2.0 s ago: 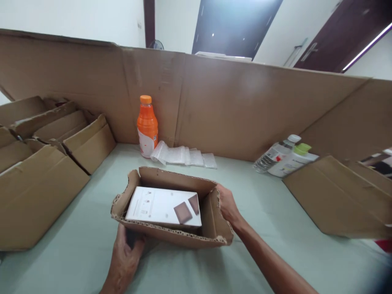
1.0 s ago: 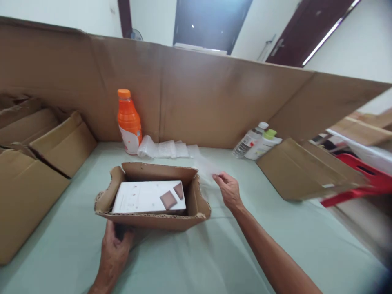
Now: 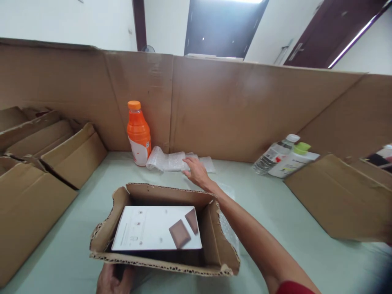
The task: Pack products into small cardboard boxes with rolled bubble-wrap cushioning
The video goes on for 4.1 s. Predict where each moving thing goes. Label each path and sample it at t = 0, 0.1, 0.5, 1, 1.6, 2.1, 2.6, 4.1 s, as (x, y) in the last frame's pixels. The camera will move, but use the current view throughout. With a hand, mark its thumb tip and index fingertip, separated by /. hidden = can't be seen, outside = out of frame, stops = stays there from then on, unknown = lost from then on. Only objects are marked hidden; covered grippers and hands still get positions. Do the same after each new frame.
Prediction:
cardboard box with white product carton: (164, 228) (164, 228) (166, 229) (162, 228) (161, 258) stops
bubble wrap sheet: (228, 220) (228, 220) (228, 220) (228, 220) (228, 220) (228, 220) (228, 220) (257, 240)
bubble wrap sheet: (176, 161) (176, 161) (180, 159) (212, 149) (316, 267) (229, 293) (224, 288) (249, 266)
right hand: (185, 171)/(181, 164) (184, 167)/(181, 164) (177, 158)/(179, 159) (220, 144)/(216, 147) (358, 261)/(323, 247) (247, 243)/(249, 255) (218, 230)/(214, 220) outside

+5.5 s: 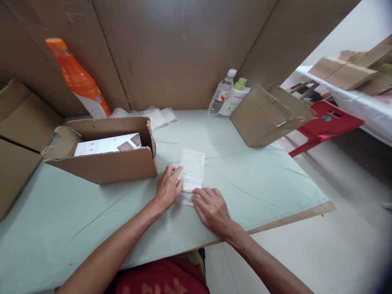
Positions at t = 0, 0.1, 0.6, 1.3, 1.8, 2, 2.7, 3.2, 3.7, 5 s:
cardboard box with white product carton: (105, 153) (105, 153) (105, 153) (105, 153) (105, 153) (105, 153) (105, 153) (105, 153) (105, 153) (88, 169)
bubble wrap sheet: (192, 165) (193, 166) (194, 164) (190, 186) (184, 191) (185, 190) (170, 209) (145, 124) (146, 134) (153, 164)
bubble wrap sheet: (190, 178) (191, 178) (192, 173) (189, 193) (184, 191) (186, 190) (172, 208) (146, 124) (147, 134) (153, 164)
left hand: (179, 180)/(183, 167) (180, 180)/(185, 171) (181, 181)/(183, 166) (179, 198)/(186, 182) (175, 187)/(172, 174) (179, 204)/(176, 186) (166, 219)/(166, 187) (111, 185)/(113, 175) (118, 187)/(122, 178) (80, 189)/(74, 180)
right hand: (196, 199)/(192, 201) (196, 194)/(192, 196) (200, 174)/(199, 179) (197, 204)/(190, 194) (196, 197)/(190, 190) (191, 198)/(189, 189) (170, 217)/(165, 199) (146, 122)/(152, 117) (148, 129)/(155, 131) (149, 190)/(154, 183)

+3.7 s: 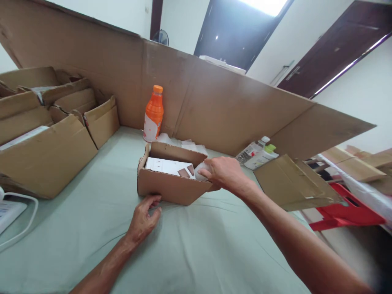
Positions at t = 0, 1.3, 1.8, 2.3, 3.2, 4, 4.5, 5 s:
cardboard box with white product carton: (173, 176) (166, 190) (125, 171) (115, 134) (126, 129) stops
cardboard box with purple tissue packs: (291, 185) (291, 185) (291, 185) (291, 185) (291, 185) (272, 187) (178, 197) (167, 174)
bubble wrap sheet: (202, 171) (194, 196) (194, 196) (194, 196) hidden hidden hidden hidden
bubble wrap sheet: (202, 171) (194, 196) (194, 196) (194, 196) hidden hidden hidden hidden
left hand: (158, 207)/(162, 200) (135, 200)/(128, 188) (123, 229)/(108, 209) (131, 173)/(118, 158) (138, 176)/(135, 162) (188, 246)/(190, 231) (159, 217)/(149, 202) (155, 188)/(145, 177)
right hand: (205, 168)/(208, 170) (188, 223)/(190, 216) (155, 168)/(156, 156) (135, 154)/(134, 140) (149, 220)/(147, 208) (283, 193)/(279, 193) (251, 210)/(240, 203) (206, 181)/(199, 184)

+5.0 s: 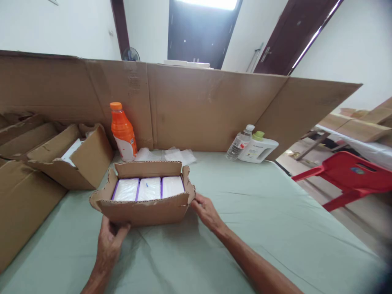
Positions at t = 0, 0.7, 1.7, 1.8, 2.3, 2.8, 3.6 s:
bubble wrap sheet: (176, 157) (191, 151) (190, 269) (188, 264) (186, 256) (167, 274) (166, 269)
left hand: (129, 219)/(119, 207) (128, 221)/(120, 213) outside/(173, 263) (165, 293)/(170, 259) (166, 273)/(167, 242) outside/(125, 277) (126, 279)/(125, 263)
right hand: (189, 195)/(184, 198) (200, 148)/(199, 151) outside (199, 276)/(194, 279) outside/(186, 286) (207, 256)/(209, 248) (203, 250)/(204, 240)

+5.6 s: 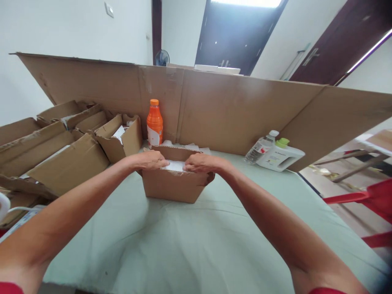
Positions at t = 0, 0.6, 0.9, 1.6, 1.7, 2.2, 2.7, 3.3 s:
cardboard box with purple tissue packs: (176, 176) (177, 172) (117, 182) (83, 168) (87, 167) (91, 164) stops
bubble wrap sheet: (176, 166) (79, 164) stops
left hand: (170, 160)/(163, 166) (148, 193)/(145, 180) (100, 228)/(87, 217) (100, 207)/(77, 196) (98, 205)/(80, 192) (99, 233)/(102, 220) (97, 232)/(102, 223) (85, 220)/(79, 213)
right hand: (187, 166)/(192, 172) (189, 192)/(194, 191) (146, 185)/(148, 180) (145, 223)/(140, 212) (143, 223)/(139, 212) (139, 223)/(137, 210) (139, 223)/(137, 211) (139, 226)/(135, 214)

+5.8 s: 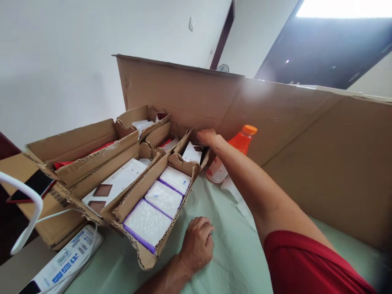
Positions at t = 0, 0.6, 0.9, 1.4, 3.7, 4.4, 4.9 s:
bubble wrap sheet: hidden (264, 184) (257, 197) hidden hidden hidden hidden
bubble wrap sheet: hidden (264, 184) (257, 197) hidden hidden hidden hidden
bubble wrap sheet: hidden hidden hidden hidden hidden (256, 187) (246, 199)
small bubble wrap piece: (171, 145) (167, 144) (165, 144) (162, 143) (260, 195) hidden hidden
right hand: (194, 138)/(192, 138) (287, 193)/(283, 188) (218, 151)/(214, 149) (166, 142)/(166, 141) (219, 229)/(214, 222) (263, 177)/(271, 169) (241, 183)/(240, 178)

